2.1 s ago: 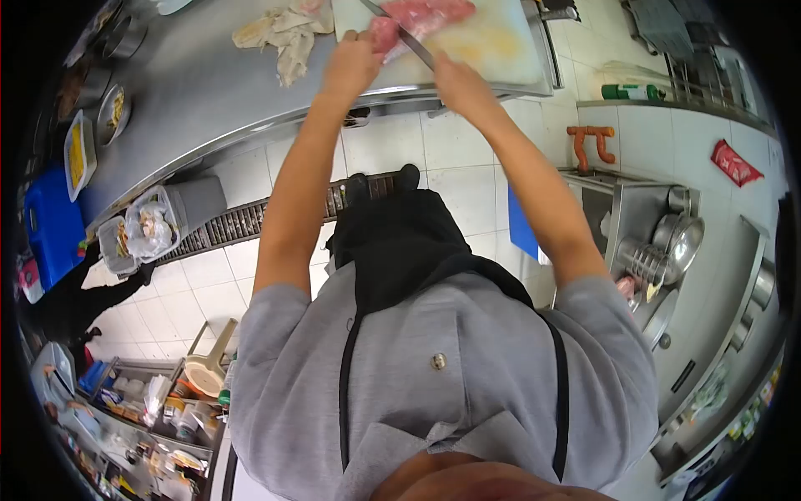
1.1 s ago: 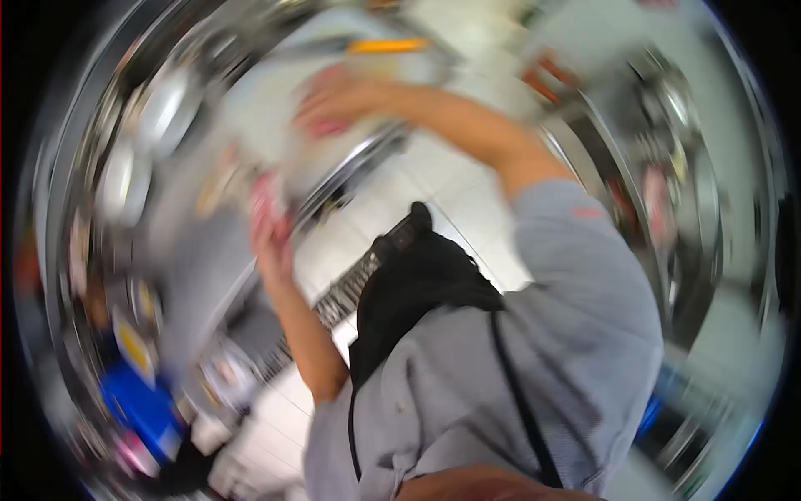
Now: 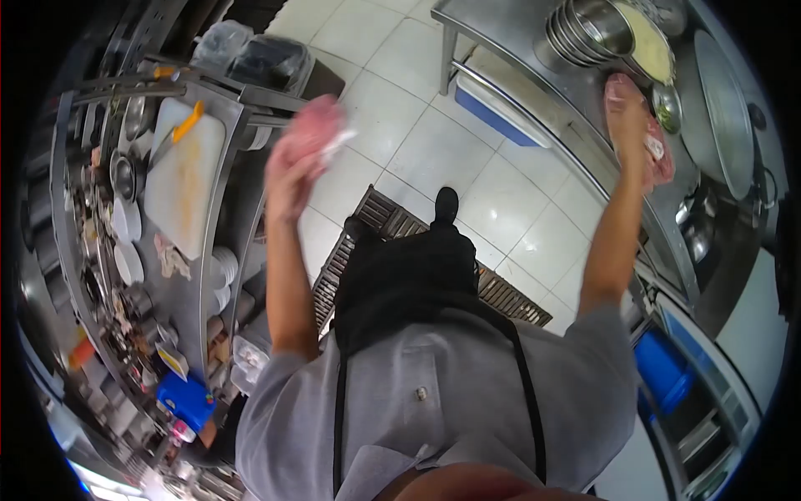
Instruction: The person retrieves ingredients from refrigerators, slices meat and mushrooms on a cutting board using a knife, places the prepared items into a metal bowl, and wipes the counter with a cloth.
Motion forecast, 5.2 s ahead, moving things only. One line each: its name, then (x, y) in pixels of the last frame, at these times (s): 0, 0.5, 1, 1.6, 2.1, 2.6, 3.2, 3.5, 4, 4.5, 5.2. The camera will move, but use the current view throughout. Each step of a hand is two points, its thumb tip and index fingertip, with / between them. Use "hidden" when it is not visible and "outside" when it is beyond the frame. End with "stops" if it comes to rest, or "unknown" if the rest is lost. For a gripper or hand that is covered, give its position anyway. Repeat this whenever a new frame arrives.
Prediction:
chef's knife with orange handle: (173, 137) (173, 137) (173, 137) (173, 137) (173, 137) (174, 139) (220, 178) (215, 176) (205, 193) (208, 194) (206, 169)
smaller piece of raw meat: (313, 129) (592, 149) (570, 207) (280, 52) (163, 158) (182, 192) (189, 185) (176, 199) (194, 207) (198, 205) (186, 190)
clear plastic wrap: (337, 142) (605, 147) (394, 54) hidden hidden hidden hidden hidden hidden hidden hidden
left hand: (310, 160)/(302, 134) (597, 147)/(602, 131) (374, 55)/(370, 54) (287, 221)/(285, 214) (160, 233)/(161, 230) (181, 199)/(174, 196) (189, 188)/(183, 186) (167, 194)/(178, 192) (172, 179)/(164, 175) (177, 176)/(168, 172) (183, 193)/(172, 184)
right hand: (596, 93)/(595, 77) (595, 167)/(595, 137) (569, 216)/(576, 202) (272, 53)/(272, 51) (158, 157)/(164, 144) (179, 145)/(173, 137) (216, 193)/(222, 184) (212, 190)/(217, 185) (194, 201)/(203, 200) (198, 201)/(206, 202) (211, 182)/(213, 173)

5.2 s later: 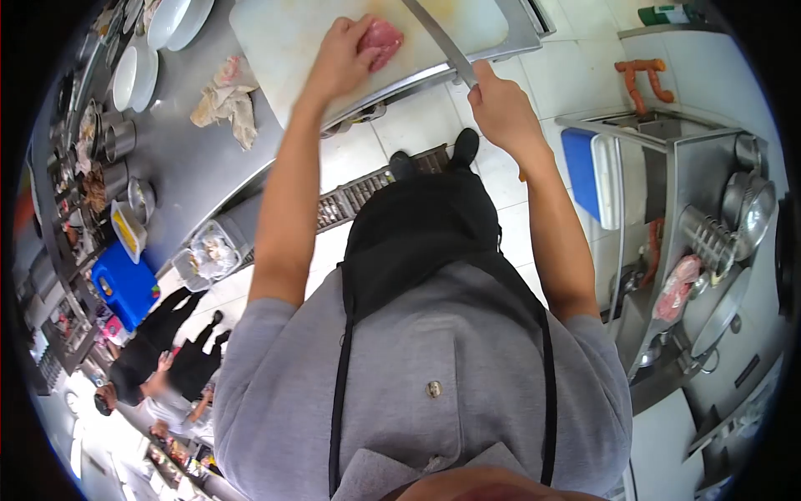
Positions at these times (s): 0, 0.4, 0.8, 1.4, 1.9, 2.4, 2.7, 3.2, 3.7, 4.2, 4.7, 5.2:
chef's knife with orange handle: (456, 58) (434, 61) (431, 62) (433, 51) (383, 32) (420, 56) (385, 33) (413, 50) (392, 37) (408, 54) (409, 52) (455, 46)
smaller piece of raw meat: (379, 43) (376, 42) (375, 44) (373, 40) (368, 42) (374, 43) (370, 43) (371, 42) (371, 42) (374, 44) (368, 44) (349, 57)
left hand: (373, 43)/(360, 15) (373, 28)/(368, 19) (374, 30)/(367, 18) (365, 28)/(361, 22) (364, 30)/(360, 22) (362, 28)/(358, 22) (363, 30)/(358, 23) (359, 31)/(355, 27) (361, 31)/(357, 26) (364, 32)/(360, 26) (358, 33)/(352, 26) (346, 52)/(334, 57)
right hand: (474, 91)/(479, 82) (468, 104)/(473, 91) (462, 94)/(460, 84) (458, 80)/(466, 75) (408, 55)/(408, 48) (458, 92)/(454, 78) (413, 57)/(404, 38) (453, 89)/(447, 75) (419, 59)/(416, 46) (443, 89)/(440, 78) (432, 76)/(432, 66) (460, 43)/(459, 46)

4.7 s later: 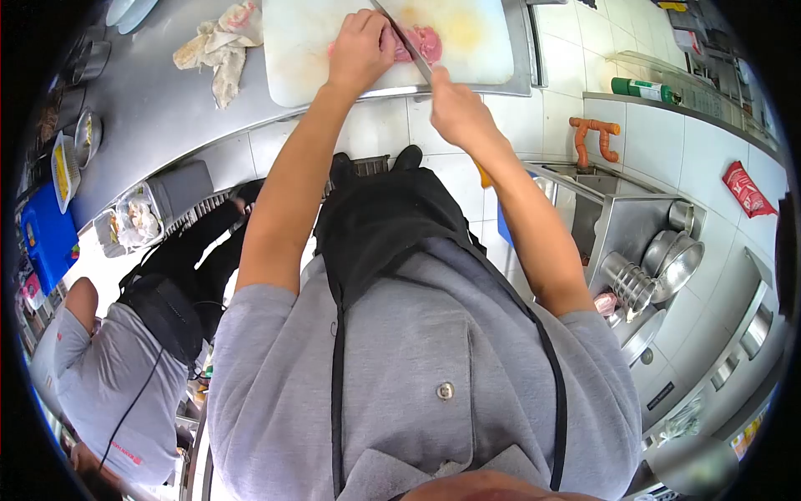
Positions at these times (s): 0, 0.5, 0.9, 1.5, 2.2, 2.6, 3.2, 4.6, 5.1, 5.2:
chef's knife with orange handle: (422, 65) (470, 75) (488, 125) (498, 90) (530, 131) (412, 90) (440, 125) hidden (389, 104) (357, 100)
smaller piece of raw meat: (388, 44) (367, 49) outside outside outside hidden hidden hidden hidden hidden
bunch of raw meat slices: (427, 44) (427, 44) (427, 44) (469, 44) (464, 34) (359, 43) (363, 53) (322, 43) (333, 47) (340, 49)
left hand: (389, 30)/(389, 21) (375, 44)/(359, 44) outside (481, 42)/(477, 30) (492, 40)/(479, 34) (335, 48)/(318, 46) (361, 39)/(353, 24) unknown
right hand: (439, 94)/(442, 85) (477, 75)/(470, 76) (493, 138)/(481, 144) (504, 97)/(495, 106) (527, 140)/(518, 140) (420, 124)/(430, 118) (429, 150)/(435, 156) unknown

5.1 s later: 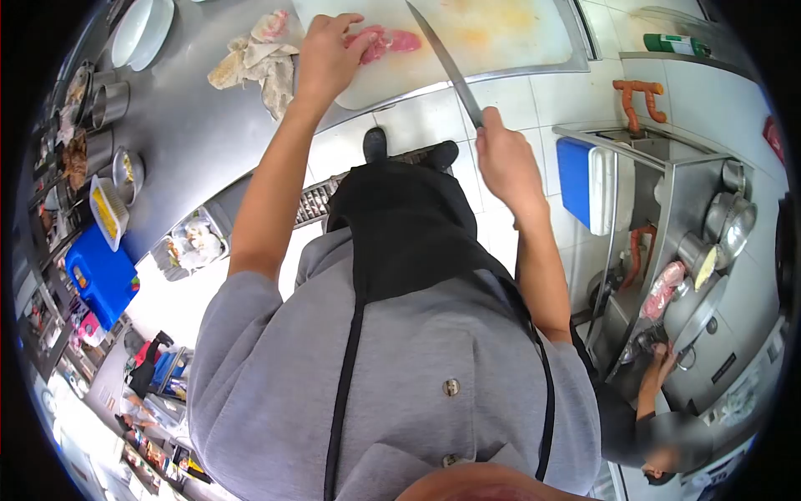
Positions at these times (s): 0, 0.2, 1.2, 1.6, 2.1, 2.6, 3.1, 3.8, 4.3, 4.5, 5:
chef's knife with orange handle: (466, 95) (433, 95) (424, 79) (424, 85) (410, 72) (403, 69) (401, 74) (388, 91) (381, 88) (392, 83) (419, 94)
bunch of raw meat slices: (380, 43) (389, 43) (410, 41) (412, 35) (409, 35) (400, 36) (390, 37) (388, 39) (388, 39) (395, 33) (465, 22)
left hand: (375, 40)/(365, 22) (380, 44)/(379, 25) (399, 42)/(401, 35) (397, 44)/(401, 37) (388, 45)/(390, 39) (374, 40)/(373, 39) (366, 38)/(368, 33) (360, 39)/(362, 39) (360, 45)/(361, 39) (348, 41)/(353, 34) (344, 23)/(326, 19)
right hand: (483, 135)/(489, 128) (450, 136)/(459, 131) (448, 123)/(451, 118) (448, 132)/(451, 123) (433, 117)/(434, 108) (427, 111)/(428, 102) (422, 120)/(423, 109) (408, 137)/(409, 124) (399, 141)/(402, 126) (406, 127)/(411, 118) (422, 141)/(434, 142)

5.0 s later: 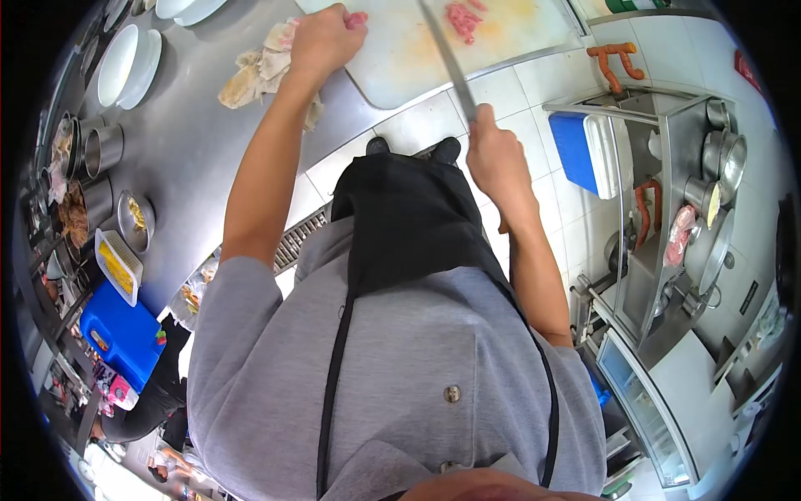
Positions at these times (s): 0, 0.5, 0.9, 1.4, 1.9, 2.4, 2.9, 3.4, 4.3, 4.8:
chef's knife with orange handle: (461, 85) (520, 83) (542, 110) (489, 102) (490, 88) (506, 90) (524, 70) (513, 74) (508, 74) (514, 88)
left hand: (369, 25)/(344, 24) (409, 9)/(410, 7) outside (419, 38)/(421, 21) (425, 23)/(422, 11) (420, 29)/(416, 18) (434, 37)/(427, 26) (451, 22)/(448, 13) (441, 20)/(438, 19) (436, 28)/(436, 26)
right hand: (471, 128)/(482, 129) (522, 100)/(515, 105) (545, 130)/(536, 132) (501, 122)/(502, 128) (501, 115)/(506, 116) (525, 116)/(531, 116) (544, 95)/(550, 94) (538, 106)/(537, 96) (535, 101)/(534, 97) (540, 113)/(538, 109)

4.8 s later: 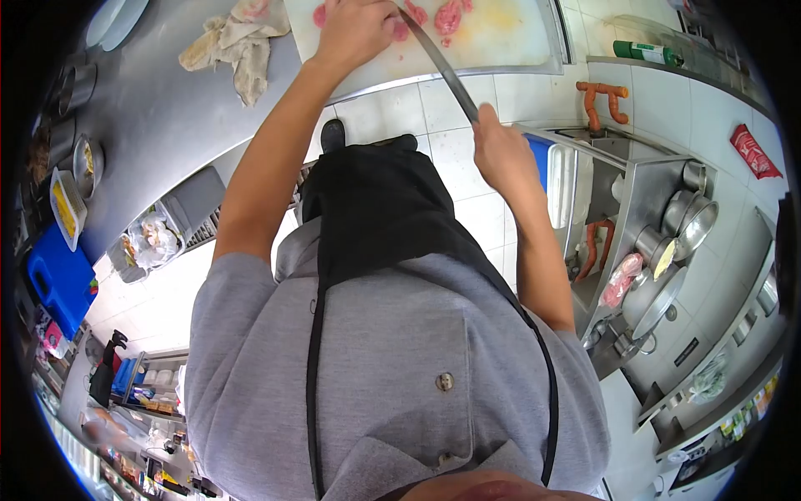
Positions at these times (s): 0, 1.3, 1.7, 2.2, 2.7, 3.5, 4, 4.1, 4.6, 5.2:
chef's knife with orange handle: (463, 98) (441, 103) (453, 98) (435, 100) (403, 92) (424, 112) (428, 120) (434, 120) (455, 104) (498, 60)
left hand: (398, 23)/(398, 20) (335, 15)/(323, 7) (412, 30)/(399, 19) (403, 37)/(411, 30) (401, 39)/(406, 36) (388, 35)/(388, 27) (384, 41)/(391, 37) (381, 41)/(387, 36) (392, 37)/(393, 28) (453, 6)/outside
right hand: (484, 129)/(484, 124) (448, 135)/(457, 138) (458, 123)/(461, 131) (436, 141)/(445, 137) (398, 133)/(409, 130) (424, 148)/(435, 148) (438, 153)/(444, 148) (445, 160)/(450, 155) (459, 134)/(456, 132) (505, 101)/(503, 95)

